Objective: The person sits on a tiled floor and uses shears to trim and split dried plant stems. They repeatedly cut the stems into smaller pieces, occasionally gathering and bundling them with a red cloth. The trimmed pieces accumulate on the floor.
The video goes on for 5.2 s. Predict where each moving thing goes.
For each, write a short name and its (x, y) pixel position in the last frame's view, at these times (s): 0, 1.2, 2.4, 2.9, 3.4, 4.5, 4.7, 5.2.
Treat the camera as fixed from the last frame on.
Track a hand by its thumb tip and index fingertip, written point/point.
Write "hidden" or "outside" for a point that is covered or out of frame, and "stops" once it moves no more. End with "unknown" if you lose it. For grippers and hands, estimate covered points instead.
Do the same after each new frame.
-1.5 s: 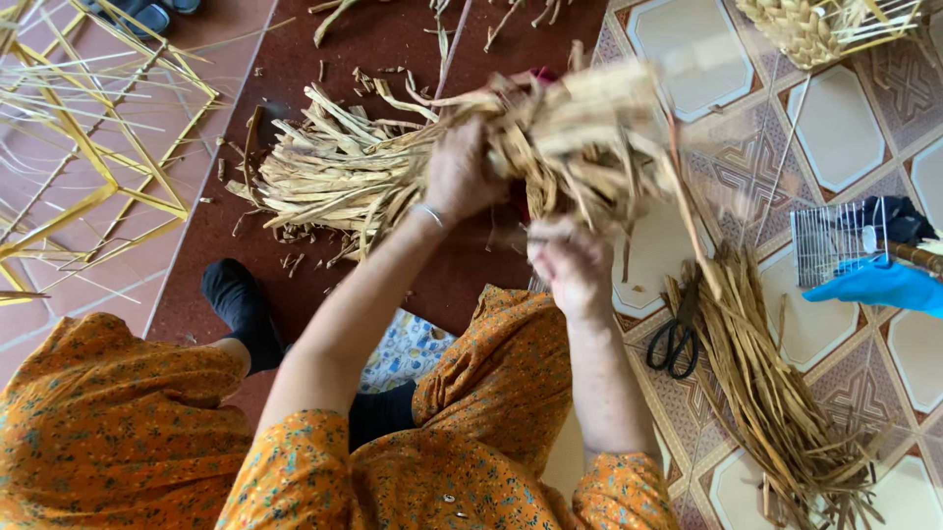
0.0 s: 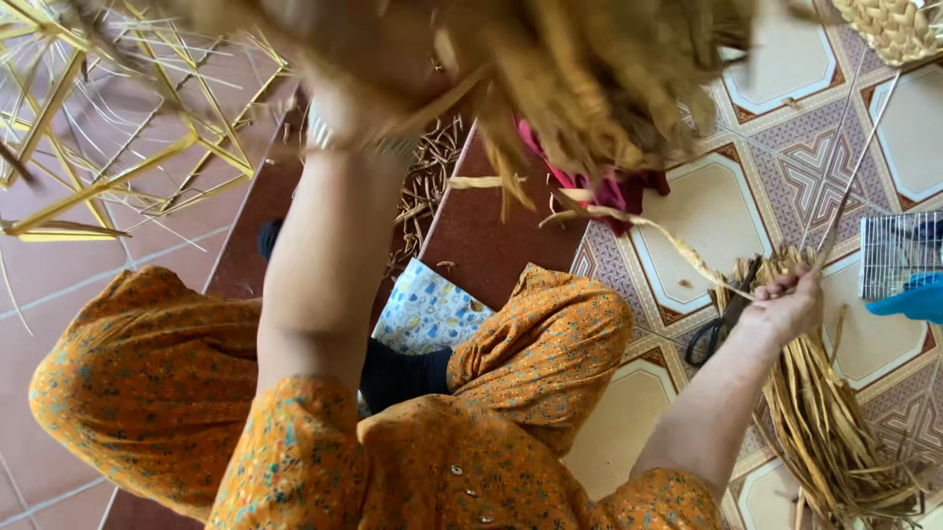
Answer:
large tied bundle of dried stems: hidden (444, 165) (502, 105) stops
black-handled shears: (722, 317) (722, 317) (722, 317) (722, 317) (722, 317) (720, 323) (733, 319) (552, 239)
small handful of dried stems: (678, 247) (557, 242) (495, 284) (496, 263) (521, 261) (472, 213) (445, 190) (440, 173)
right hand: (818, 273)/(804, 274) (480, 243)/(470, 243) (434, 415)/(415, 361) (543, 244)/(554, 229) (535, 256)/(535, 242) (701, 337)/(738, 332) (720, 325)/(749, 322) (549, 270)/(532, 242)

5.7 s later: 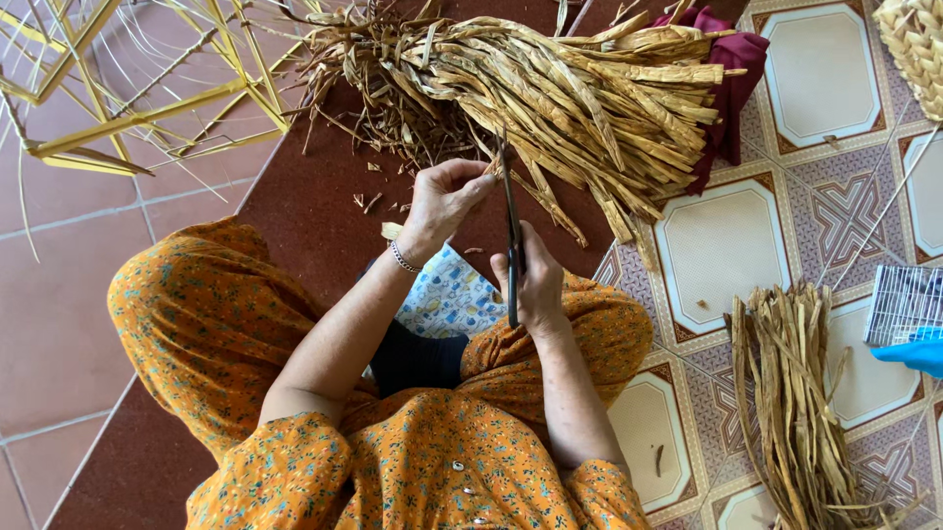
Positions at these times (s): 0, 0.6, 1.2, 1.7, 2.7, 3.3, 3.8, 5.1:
black-handled shears: (513, 238) (523, 245) (663, 273) (602, 235) (511, 251) (642, 267) (664, 270) (604, 234)
small handful of dried stems: (474, 180) (426, 192) (509, 201) (524, 252) (471, 205) (503, 200) (500, 259) (462, 182)
left hand: (488, 178)/(491, 174) (455, 176)/(458, 171) (564, 238)/(563, 228) (550, 266)/(547, 262) (487, 202)/(485, 213) (546, 211)/(550, 198) (553, 277)/(563, 264) (485, 184)/(481, 172)
right hand: (499, 254)/(507, 228) (521, 258)/(513, 248) (656, 267)/(653, 250) (594, 256)/(593, 225) (505, 265)/(498, 246) (642, 274)/(625, 246) (665, 281)/(646, 246) (602, 251)/(580, 230)

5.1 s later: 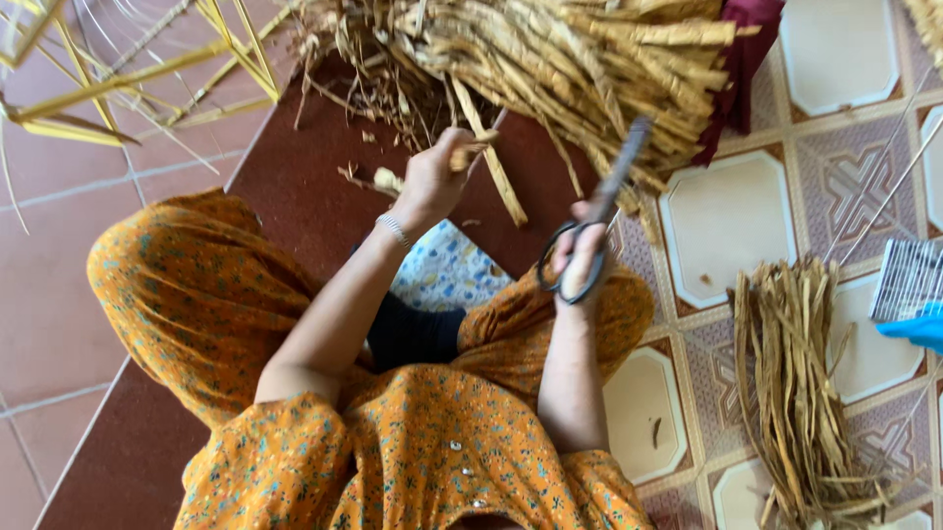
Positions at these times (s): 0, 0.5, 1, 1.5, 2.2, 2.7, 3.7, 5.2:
black-handled shears: (600, 213) (603, 226) (525, 239) (515, 230) (504, 139) (505, 141) (670, 193) (442, 290)
small handful of dried stems: (454, 159) (469, 189) (465, 166) (455, 160) (460, 237) (407, 329) (480, 136) (355, 243)
left hand: (478, 162)/(475, 150) (514, 194)/(514, 196) (500, 177)/(501, 176) (483, 170)/(485, 174) (465, 255)/(472, 229) (426, 327)/(435, 330) (563, 132)/(579, 111) (386, 237)/(389, 229)
right hand: (597, 232)/(574, 210) (602, 239)/(590, 214) (520, 272)/(522, 223) (506, 248)/(504, 224) (489, 163)/(504, 120) (492, 167)/(508, 122) (665, 180)/(664, 166) (451, 342)/(437, 271)

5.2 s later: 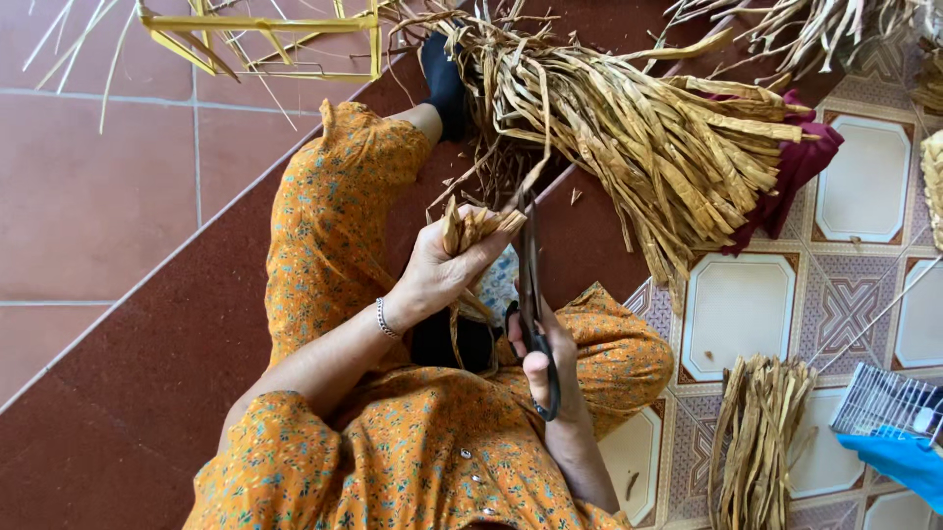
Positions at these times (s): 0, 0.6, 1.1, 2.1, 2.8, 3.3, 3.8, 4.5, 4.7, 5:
black-handled shears: (530, 306) (525, 296) (609, 259) (701, 237) (720, 312) (606, 263) (575, 282) (571, 286) (591, 271) (650, 284)
small handful of dried stems: (469, 233) (472, 225) (413, 237) (493, 264) (601, 254) (522, 199) (518, 195) (516, 196) (508, 204) (510, 292)
left hand: (503, 239)/(506, 232) (500, 231)/(506, 231) (431, 201)/(429, 186) (523, 284)/(528, 276) (629, 271)/(645, 255) (554, 206)/(560, 204) (557, 207)/(558, 205) (549, 206)/(553, 208) (545, 204)/(544, 208) (540, 310)/(527, 313)
right hand: (540, 362)/(519, 283) (515, 331)/(521, 275) (593, 272)/(592, 254) (687, 228)/(717, 237) (655, 283)/(728, 279) (577, 287)/(604, 239) (559, 312)/(570, 253) (556, 308)/(565, 260) (573, 289)/(571, 260) (624, 264)/(638, 265)

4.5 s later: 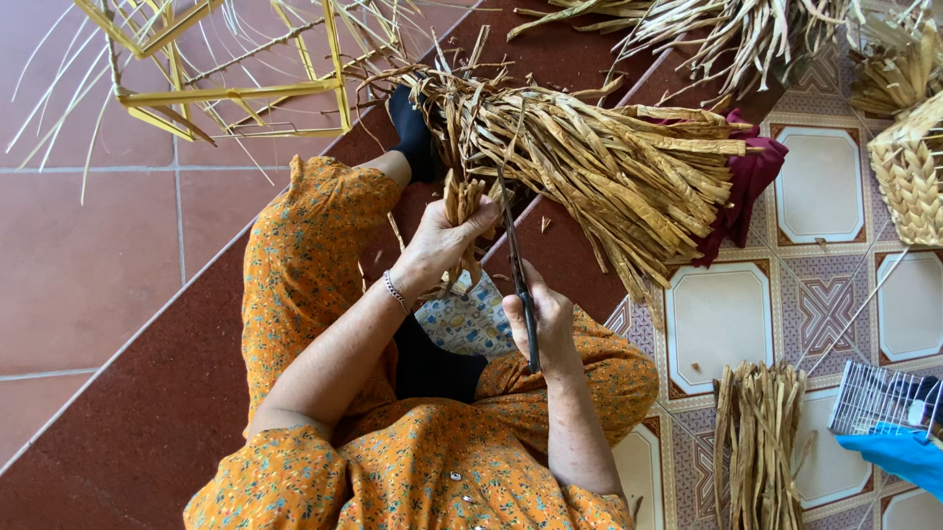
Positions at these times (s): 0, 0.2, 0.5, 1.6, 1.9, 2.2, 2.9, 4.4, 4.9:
black-handled shears: (520, 277) (541, 264) (609, 276) (598, 256) (605, 263) (593, 268) (541, 302) (603, 271) (603, 271)
small handful of dried stems: (463, 206) (455, 213) (463, 288) (514, 266) (501, 266) (488, 251) (479, 243) (520, 162) (425, 157)
left hand: (493, 211)/(499, 213) (487, 208)/(489, 213) (493, 301)/(482, 306) (539, 288)/(577, 269) (517, 290)/(549, 263) (522, 268)/(524, 265) (510, 248)/(511, 246) (567, 154)/(563, 148) outside/(268, 24)
right hand: (512, 301)/(519, 259) (530, 285)/(527, 261) (584, 263)/(598, 263) (562, 275)/(579, 254) (558, 283)/(573, 259) (585, 309)/(561, 266) (543, 340)/(525, 289) (477, 264)/(498, 196) (546, 258)/(532, 242)

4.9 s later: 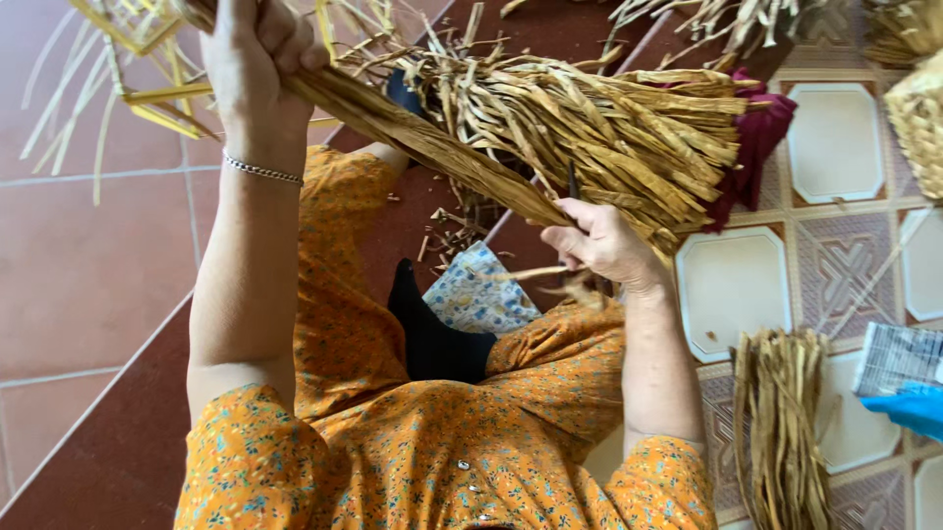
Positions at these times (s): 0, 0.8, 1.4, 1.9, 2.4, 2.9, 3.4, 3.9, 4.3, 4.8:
black-handled shears: (575, 191) (575, 191) (575, 191) (575, 191) (581, 237) (623, 236) (544, 193) (577, 188) (572, 195) (576, 196)
small handful of dried stems: (420, 140) (520, 172) (626, 214) (565, 164) (503, 124) (472, 94) (471, 80) (469, 102) (470, 103) (473, 113)
left hand: outside/(254, 17) (357, 73)/(350, 75) (603, 215)/(624, 187) (556, 184)/(564, 180) (498, 134)/(502, 147) (469, 108)/(488, 101) (463, 97)/(481, 84) (466, 112)/(483, 102) (465, 113)/(480, 107) (470, 131)/(484, 114)
right hand: (550, 236)/(537, 222) (674, 219)/(676, 208) (637, 212)/(631, 208) (611, 245)/(619, 240) (568, 271)/(592, 254) (620, 249)/(597, 227) (588, 222)/(504, 209) (580, 220)/(533, 185) (541, 230)/(542, 188) (558, 235)/(544, 195)

